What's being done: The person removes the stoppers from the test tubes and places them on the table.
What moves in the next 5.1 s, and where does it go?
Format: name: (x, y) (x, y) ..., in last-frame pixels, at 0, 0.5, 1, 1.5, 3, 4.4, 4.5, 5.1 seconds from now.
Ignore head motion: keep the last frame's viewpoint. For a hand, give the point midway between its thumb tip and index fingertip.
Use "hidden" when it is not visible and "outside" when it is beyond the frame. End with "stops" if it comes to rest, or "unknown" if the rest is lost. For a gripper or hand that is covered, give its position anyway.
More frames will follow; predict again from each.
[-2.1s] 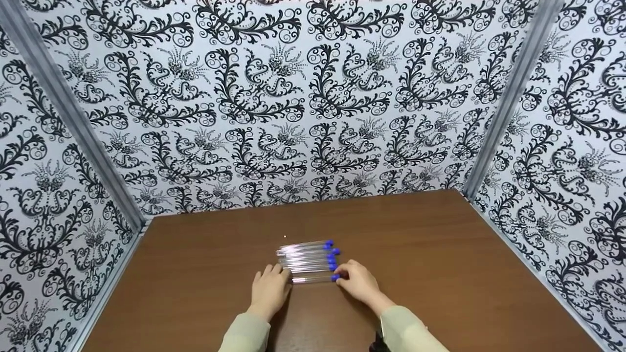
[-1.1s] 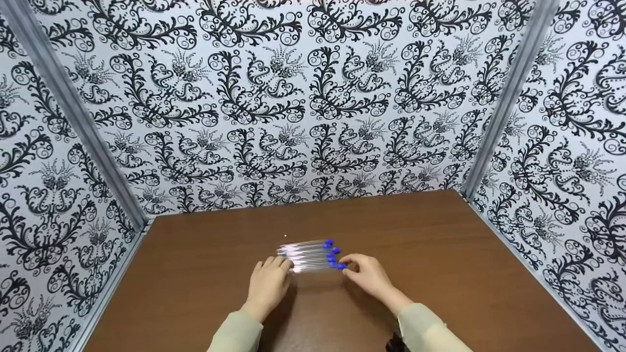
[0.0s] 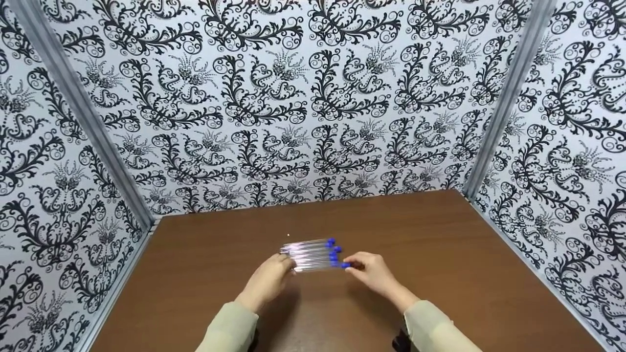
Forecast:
clear glass test tube: (316, 268) (316, 266) (315, 266) (314, 270) (316, 266) (287, 263) (285, 263) (287, 257)
blue stopper: (345, 265) (346, 264) (345, 264) (345, 267) (348, 262) hidden hidden (377, 252)

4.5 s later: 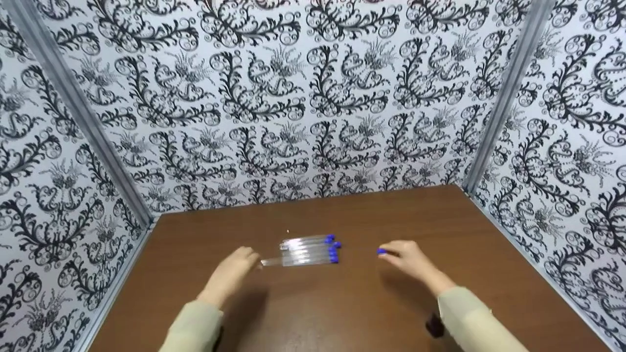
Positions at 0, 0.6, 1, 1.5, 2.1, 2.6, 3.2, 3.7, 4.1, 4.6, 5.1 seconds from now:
clear glass test tube: (285, 260) (286, 255) (290, 255) (300, 259) (306, 263) (310, 269) (312, 277) stops
blue stopper: hidden (376, 248) (376, 247) (370, 251) (364, 255) (362, 263) (364, 268) stops
left hand: (263, 266) (264, 265) (267, 264) (279, 266) (286, 269) (288, 276) (291, 284) stops

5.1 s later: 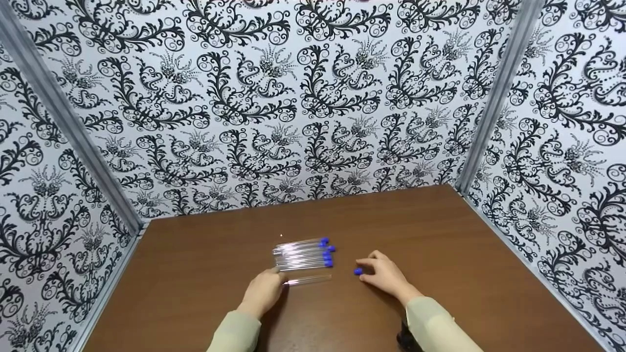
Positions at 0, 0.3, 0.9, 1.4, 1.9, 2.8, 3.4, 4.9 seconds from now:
left hand: (286, 285) (286, 285) (287, 284) (286, 282) (285, 273) stops
right hand: (360, 271) (359, 271) (357, 272) (358, 273) (358, 274) (349, 266) (341, 265) (334, 267)

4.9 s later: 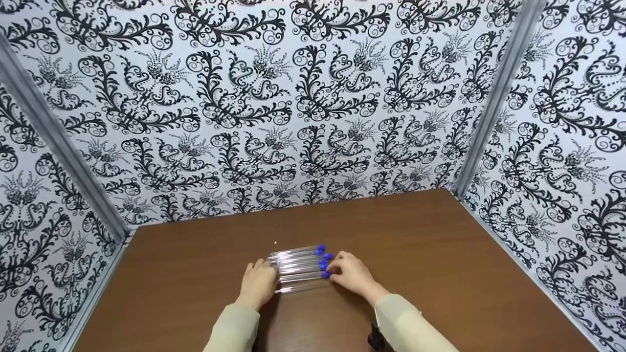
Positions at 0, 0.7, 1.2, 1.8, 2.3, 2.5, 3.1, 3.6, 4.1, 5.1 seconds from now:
clear glass test tube: (299, 277) (300, 270) (303, 265) (307, 263) (308, 262) (301, 263) (290, 263) (295, 263) (297, 268) (300, 278)
blue stopper: (325, 275) (327, 268) (332, 262) (338, 259) (339, 258) (342, 257) (355, 254) (357, 255) (354, 257) (352, 262)
left hand: (278, 284) (277, 276) (280, 269) (286, 269) (285, 268) (276, 268) (266, 268) (274, 269) (277, 274) (281, 285)
right hand: (331, 276) (331, 271) (334, 267) (337, 265) (338, 264) (344, 261) (354, 259) (355, 257) (352, 259) (351, 263)

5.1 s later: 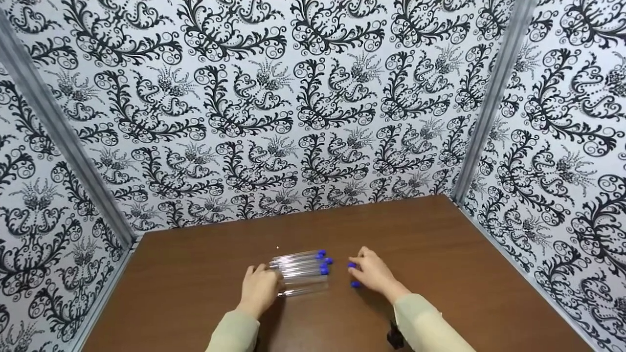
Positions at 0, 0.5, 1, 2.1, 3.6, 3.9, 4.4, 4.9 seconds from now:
right hand: (351, 267) (352, 271) (353, 273) (353, 274) (354, 282) (355, 282) (354, 277) (352, 272)

